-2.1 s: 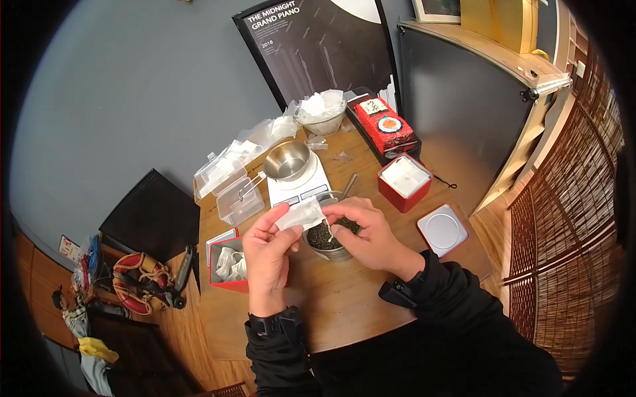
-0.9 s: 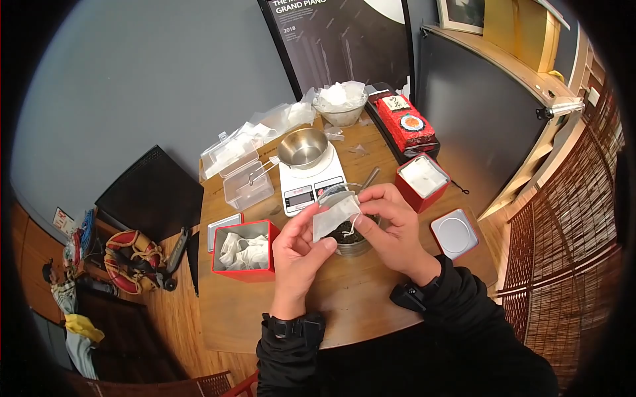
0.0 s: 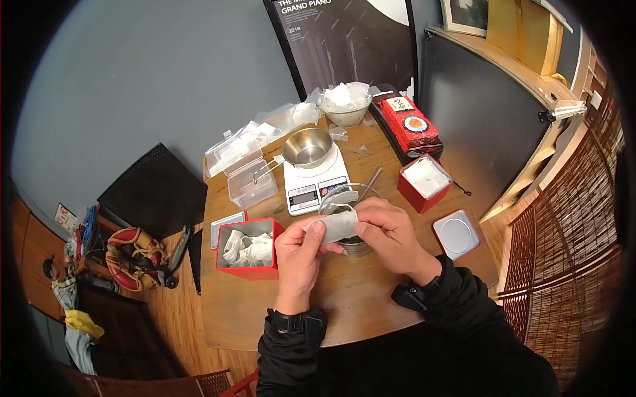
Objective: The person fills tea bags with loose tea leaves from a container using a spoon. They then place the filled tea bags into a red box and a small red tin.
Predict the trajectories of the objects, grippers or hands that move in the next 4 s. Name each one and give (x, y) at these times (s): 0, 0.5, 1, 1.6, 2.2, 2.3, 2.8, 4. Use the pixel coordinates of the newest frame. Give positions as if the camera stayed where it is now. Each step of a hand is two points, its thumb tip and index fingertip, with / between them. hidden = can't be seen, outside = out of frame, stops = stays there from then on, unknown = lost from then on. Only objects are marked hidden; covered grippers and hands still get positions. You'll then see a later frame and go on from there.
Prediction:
white drawstring tea bag: (338, 226) (337, 222) (342, 223) (339, 223) (342, 224) (342, 224) (341, 224) (326, 214)
left hand: (315, 222)/(326, 217) (319, 224)/(321, 206) (341, 243)/(329, 211) (337, 241)/(327, 210) (340, 244)/(332, 212) (340, 243)/(333, 213) (339, 241)/(333, 214) (321, 226)/(319, 207)
right hand: (356, 228)/(351, 223) (355, 220)/(353, 218) (364, 217)/(354, 215) (361, 236)/(352, 218) (359, 236)/(355, 223) (359, 233)/(356, 224) (355, 224)/(357, 224) (373, 200)/(376, 194)

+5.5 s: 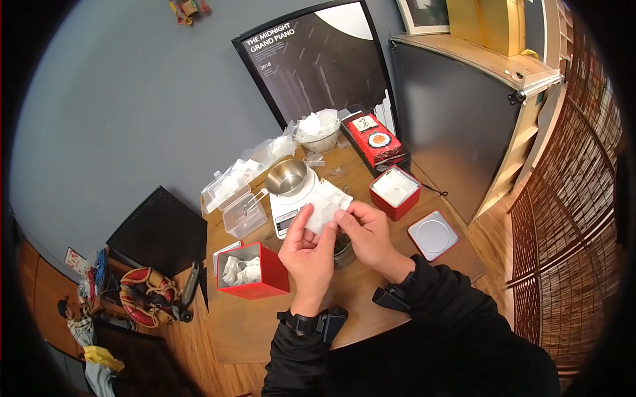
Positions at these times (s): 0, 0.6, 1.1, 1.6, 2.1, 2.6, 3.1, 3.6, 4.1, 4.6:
white drawstring tea bag: (327, 205) (394, 184) (392, 186) (382, 185) (386, 184) (383, 187) (383, 187) (390, 185) stops
white drawstring tea bag: hidden hidden hidden hidden hidden hidden hidden (226, 267) (231, 258) (287, 250)
left hand: (331, 224)/(306, 204) (296, 247)/(272, 226) (290, 254)/(268, 235) (290, 264)/(269, 244) (208, 259)/(203, 247) (231, 270)/(229, 258) (236, 267)/(238, 264) (224, 255)/(226, 256) (214, 244)/(219, 246) (268, 230)/(271, 233)
right hand: (337, 213)/(334, 217) (403, 174)/(407, 176) (403, 180)/(404, 175) (380, 205)/(388, 189) (378, 224)/(387, 194) (385, 214)/(390, 195) (387, 204)/(391, 191) (381, 199)/(381, 185) (318, 251)/(314, 235) (287, 266)/(279, 244)

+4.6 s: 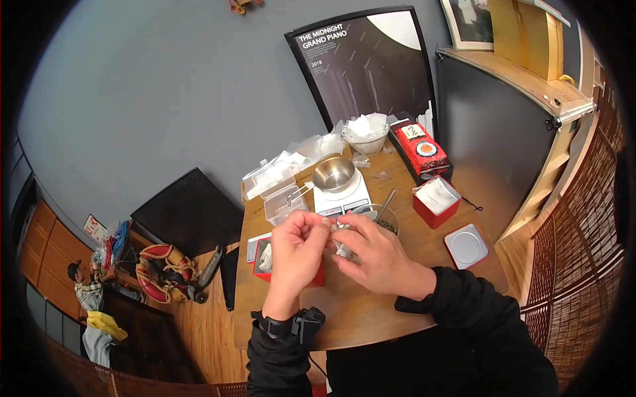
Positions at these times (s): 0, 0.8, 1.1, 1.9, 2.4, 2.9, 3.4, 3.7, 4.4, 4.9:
white drawstring tea bag: (341, 241) (358, 234) (365, 224) (361, 234) (355, 235) (354, 236) (355, 232) (351, 228) (362, 221) (360, 222)
left hand: (325, 220)/(327, 223) (342, 224)/(337, 210) (373, 245)/(357, 206) (359, 250)/(349, 225) (355, 249)/(345, 223) (352, 249)/(343, 222) (351, 246)/(343, 222) (347, 241)/(340, 221) (357, 228)/(361, 211) (351, 229)/(359, 211)
right hand: (338, 257)/(336, 234) (364, 232)/(366, 231) (377, 217)/(375, 217) (383, 222)/(374, 229) (375, 234)/(369, 234) (373, 234)/(367, 232) (373, 229)/(369, 229) (389, 204)/(386, 206) stops

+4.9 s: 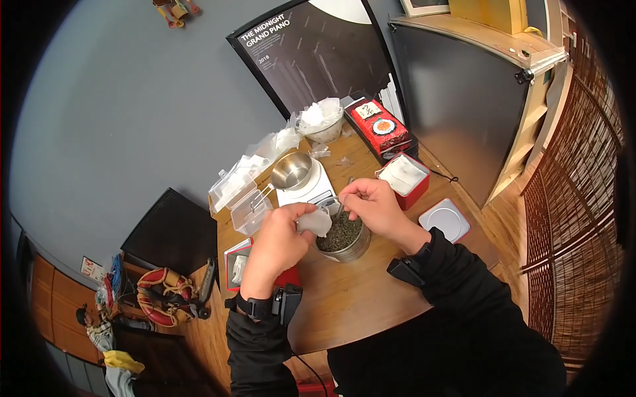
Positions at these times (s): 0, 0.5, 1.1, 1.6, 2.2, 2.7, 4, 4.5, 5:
white drawstring tea bag: (315, 222) (306, 222) (315, 207) (390, 165) (398, 173) (394, 170) (400, 174) stops
left hand: (306, 232)/(311, 210) (301, 239)/(296, 213) (320, 223)/(296, 204) (323, 239)/(292, 215) (320, 239)/(293, 219) (316, 240)/(291, 221) (232, 272)/(231, 272) (217, 269)/(216, 271) (226, 266)/(224, 273)
right hand: (342, 197)/(340, 201) (342, 198)/(339, 201) (327, 214)/(326, 215) (397, 158)/(399, 158) (407, 165)/(409, 163) (378, 199)/(383, 182) (396, 188)/(399, 178) (415, 200)/(417, 192) (426, 213)/(427, 204)

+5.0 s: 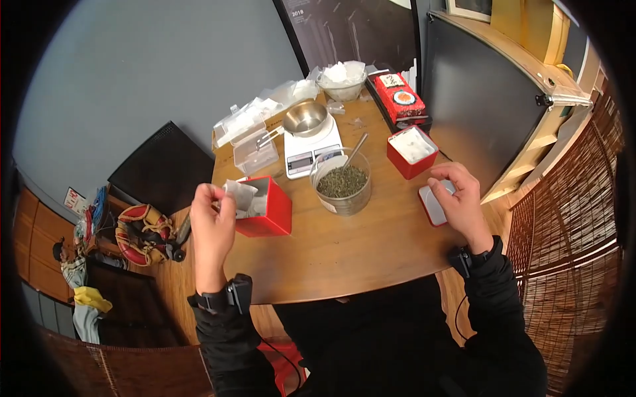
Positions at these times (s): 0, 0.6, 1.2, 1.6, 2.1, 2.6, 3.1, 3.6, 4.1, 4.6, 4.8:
white drawstring tea bag: (240, 196) (299, 203) (322, 191) (336, 191) (331, 184) (331, 194) (323, 173) (314, 183) (314, 188) (310, 183) (309, 173)
left hand: (226, 192)/(222, 199) (283, 198)/(275, 203) (316, 197)/(311, 184) (323, 187)/(325, 187) (336, 205)/(325, 176) (328, 217)/(325, 180) (331, 198)/(306, 170) (314, 202)/(297, 179) (319, 205)/(295, 176) (311, 200)/(295, 178) (309, 186)/(296, 169)
right hand: (433, 181)/(435, 173) (364, 207)/(364, 188) (339, 202)/(333, 197) (357, 193)/(351, 195) (352, 187)/(346, 192) (338, 192)/(335, 189) (333, 177)/(329, 175) (336, 181)/(337, 159) (327, 191)/(327, 179) (346, 170)/(340, 170) (368, 149)/(362, 147)

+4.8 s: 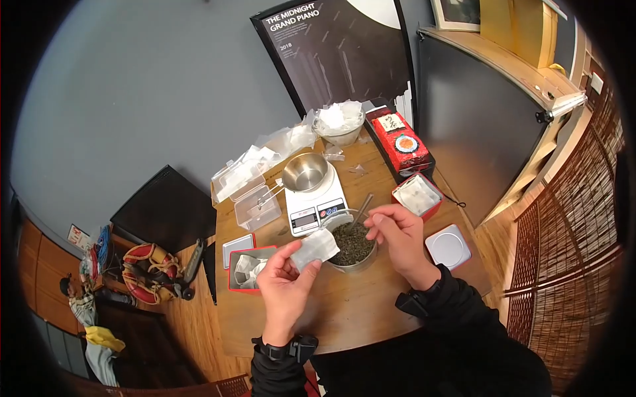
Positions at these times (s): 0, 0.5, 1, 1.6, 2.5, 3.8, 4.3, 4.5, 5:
white drawstring tea bag: (315, 249) (334, 232) (336, 234) (335, 238) (339, 236) (344, 230) (414, 195) (421, 192) (413, 196)
left hand: (317, 263)/(302, 244) (331, 244)/(330, 225) (329, 243)/(333, 226) (328, 230)/(322, 226) (344, 233)/(333, 240) (345, 269)/(328, 235) (364, 283)/(346, 243) (360, 287)/(343, 248) (333, 300)/(312, 267)
right hand: (373, 220)/(367, 216) (377, 217)/(373, 215) (374, 219)/(370, 218) (358, 247)/(361, 234) (357, 238)/(361, 235) (362, 240)/(366, 229) (425, 199)/(423, 196) (432, 183)/(432, 183) (425, 192)/(423, 189)

